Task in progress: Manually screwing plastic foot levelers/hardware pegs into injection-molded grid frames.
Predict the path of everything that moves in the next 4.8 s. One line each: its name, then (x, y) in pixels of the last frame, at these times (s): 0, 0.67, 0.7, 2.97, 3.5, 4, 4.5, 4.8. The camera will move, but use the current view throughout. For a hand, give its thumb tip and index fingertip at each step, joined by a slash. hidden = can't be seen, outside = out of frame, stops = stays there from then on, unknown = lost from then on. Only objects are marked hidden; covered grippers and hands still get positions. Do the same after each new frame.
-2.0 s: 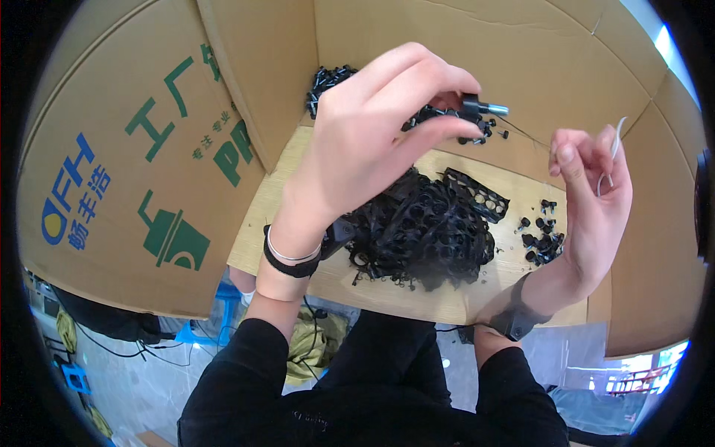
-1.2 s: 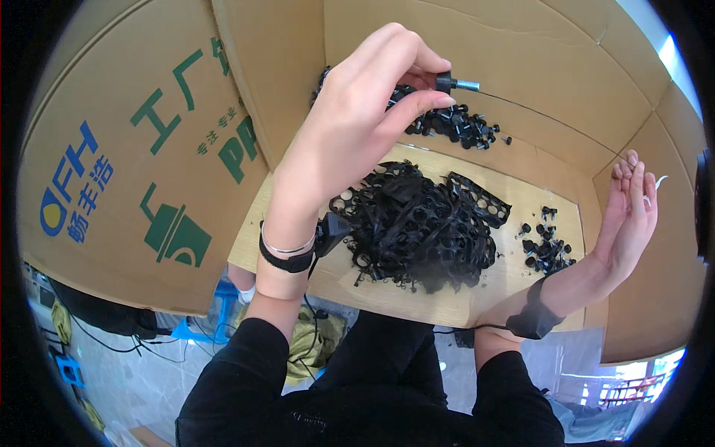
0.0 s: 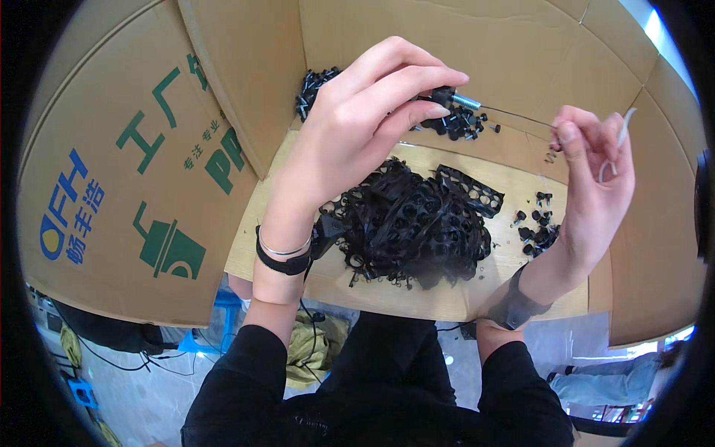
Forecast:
black foot leveler with threaded stud: (451, 97) (462, 98) (462, 101) (393, 100) hidden hidden hidden hidden
black foot leveler with threaded stud: hidden hidden hidden hidden hidden (531, 199) (432, 165) (441, 139)
white dental floss pick: (618, 143) (589, 140) (584, 139) (435, 118) (470, 85) (482, 119) (492, 150) (516, 158)
thin black rubber strand: (521, 116) (512, 136) (505, 146) hidden hidden hidden hidden hidden
left hand: (425, 104)/(455, 79) (447, 114)/(455, 84) (448, 117)/(454, 85) (399, 110)/(390, 95) (400, 113)/(392, 104) (349, 55)/(353, 67) (386, 121)/(385, 122) (366, 124)/(365, 121)
right hand: (560, 121)/(584, 145) (538, 128)/(573, 155) (528, 128)/(568, 152) (430, 145)/(443, 144) (448, 103)/(460, 106) (541, 205)/(548, 193) (483, 169)/(491, 159) (452, 137)/(463, 131)

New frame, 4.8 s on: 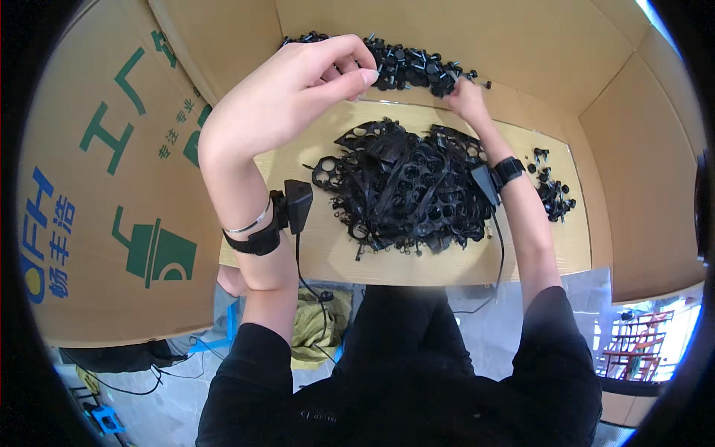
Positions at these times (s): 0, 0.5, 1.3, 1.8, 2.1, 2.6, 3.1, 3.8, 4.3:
black foot leveler with threaded stud: hidden hidden (499, 100) (487, 96) (490, 82) (516, 92) (518, 107) (521, 123) (524, 128)
white dental floss pick: (512, 114) (544, 128) (576, 106) (602, 93) (590, 101) (565, 132) (566, 145) (578, 172) (573, 176)
left hand: (369, 76)/(365, 75) (380, 68)/(381, 71) (507, 90)/(489, 102) (493, 114)/(485, 77) (499, 102)/(476, 68) (519, 137)/(512, 46) (530, 166)/(532, 73) (530, 184)/(531, 74) (532, 196)/(537, 81)
right hand: (444, 94)/(454, 87) (532, 140)/(538, 133) (503, 109)/(548, 92) (522, 76)/(573, 99) (539, 86)/(558, 98) (541, 112)/(549, 107) (549, 120)/(552, 109) (551, 132)/(559, 118) (544, 131)/(551, 117)

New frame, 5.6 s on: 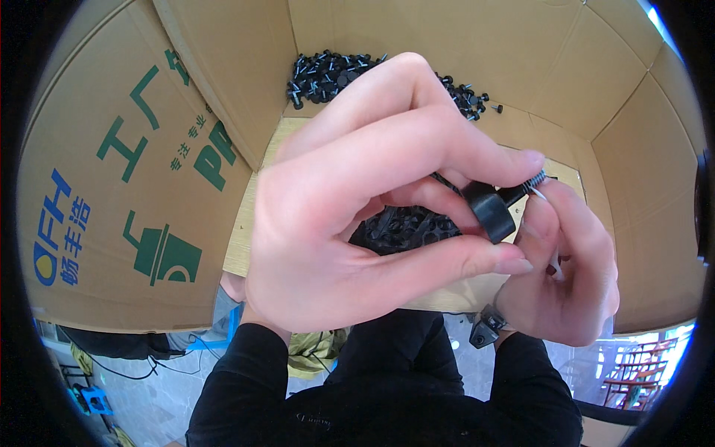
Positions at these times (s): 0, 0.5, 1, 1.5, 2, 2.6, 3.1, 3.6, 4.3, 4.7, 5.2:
black foot leveler with threaded stud: (497, 206) (497, 205) (499, 217) (496, 213) (502, 150) (533, 181) (524, 215) (519, 218) (527, 239) (515, 236) (510, 167)
white dental floss pick: (552, 232) (557, 235) (552, 237) (539, 238) (578, 207) (621, 217) (619, 242) (615, 265) (610, 287) (600, 281) (607, 248)
left hand: (491, 276)/(495, 159) (509, 284)/(523, 148) (482, 287)/(516, 172) (497, 264)/(514, 143) (514, 169)/(523, 113) (536, 165)/(524, 109) (504, 313)/(533, 138) (494, 323)/(543, 171) (499, 292)/(552, 190) (492, 256)/(548, 163) (481, 191)/(518, 97)
right hand: (521, 197)/(538, 179) (529, 201)/(544, 182) (529, 216)/(551, 193) (520, 203)/(527, 184) (606, 172)/(619, 140) (643, 282)/(586, 111) (608, 246)/(589, 189) (584, 255)/(584, 204) (576, 295)/(590, 237) (550, 244)/(561, 198) (570, 224)/(572, 191)

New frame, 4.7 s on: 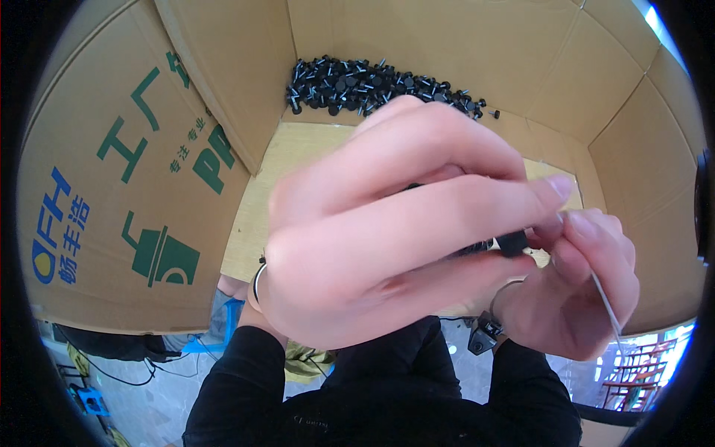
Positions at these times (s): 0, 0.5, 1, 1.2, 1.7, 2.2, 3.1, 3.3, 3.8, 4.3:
black foot leveler with threaded stud: (513, 241) (508, 174) (526, 205) (528, 212) (556, 182) (562, 191) hidden hidden hidden hidden
white dental floss pick: (598, 285) (605, 253) (603, 262) (603, 270) (598, 274) (610, 289) (615, 278) (614, 277) (612, 277) (616, 285)
left hand: (490, 261)/(545, 169) (479, 197)/(517, 104) (473, 231)/(512, 103) (473, 228)/(510, 110) (494, 209)/(541, 112) (472, 228)/(538, 135) (492, 216)/(561, 183) (495, 214)/(563, 181) (494, 214)/(562, 188) (499, 213)/(570, 195)
right hand: (547, 249)/(559, 204) (567, 230)/(569, 196) (566, 239)/(571, 194) (570, 248)/(575, 199) (561, 245)/(564, 198) (584, 274)/(582, 228) (552, 243)/(581, 222) (554, 236)/(579, 216) (548, 232)/(581, 213) (567, 254)/(590, 228)

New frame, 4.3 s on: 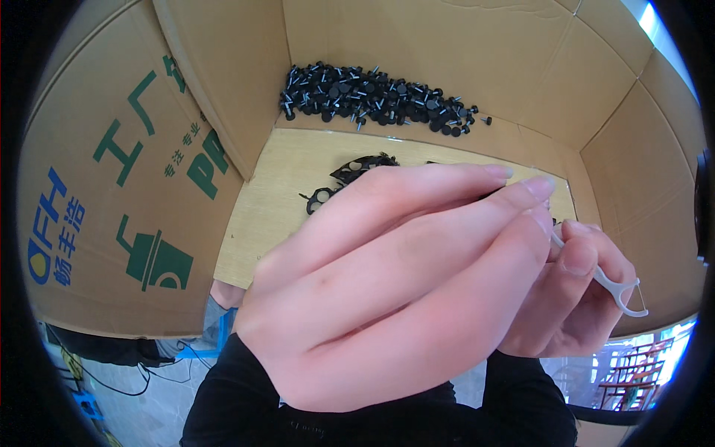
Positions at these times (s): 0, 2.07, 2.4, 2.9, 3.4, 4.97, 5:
black foot leveler with threaded stud: hidden (539, 199) (517, 253) (519, 263) (502, 282) (506, 345) (504, 346)
white dental floss pick: (603, 279) (593, 289) (593, 295) (592, 302) (603, 302) hidden hidden
left hand: (484, 213)/(549, 193) (478, 275)/(524, 209) (489, 279)/(546, 123) (481, 303)/(549, 143) (355, 309)/(414, 254) (456, 375)/(516, 255) (443, 384)/(510, 256)
right hand: (553, 251)/(576, 226) (557, 280)/(558, 239) (534, 289)/(559, 243) (573, 300)/(584, 253) (544, 309)/(560, 269) (496, 345)/(548, 317) (493, 342)/(548, 315)

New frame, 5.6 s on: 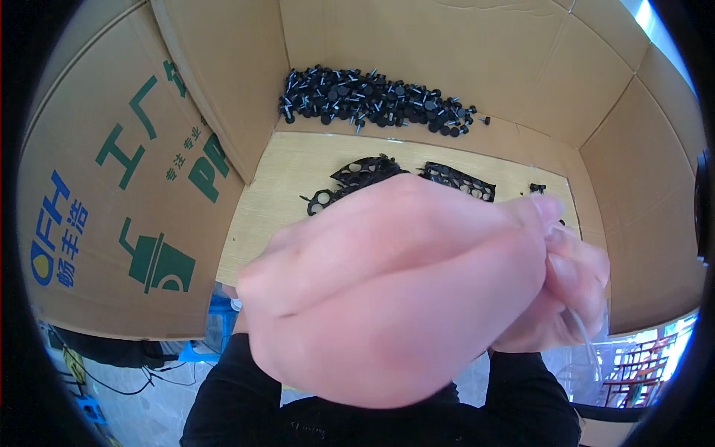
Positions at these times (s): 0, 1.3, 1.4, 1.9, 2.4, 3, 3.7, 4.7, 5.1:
black foot leveler with threaded stud: hidden (564, 217) (561, 222) (532, 195) (507, 174) (507, 207) (508, 187) (513, 223) (513, 229)
white dental floss pick: (579, 324) (590, 240) (583, 243) (592, 259) (613, 243) (590, 223) (590, 213) (552, 215) (554, 220)
left hand: (436, 303)/(516, 191) (493, 244)/(535, 199) (499, 240)/(536, 207) (506, 225)/(523, 240) (472, 198)/(487, 166) (510, 237)/(512, 138) (534, 218)/(509, 128) (524, 286)/(479, 128) (507, 281)/(471, 134)
right hand: (514, 301)/(552, 258) (595, 245)/(576, 229) (582, 254)/(560, 238) (523, 245)/(540, 195) (537, 189)/(564, 180) (523, 208)/(526, 182) (602, 202)/(587, 190) (560, 222)/(554, 215) (565, 232)/(556, 220)

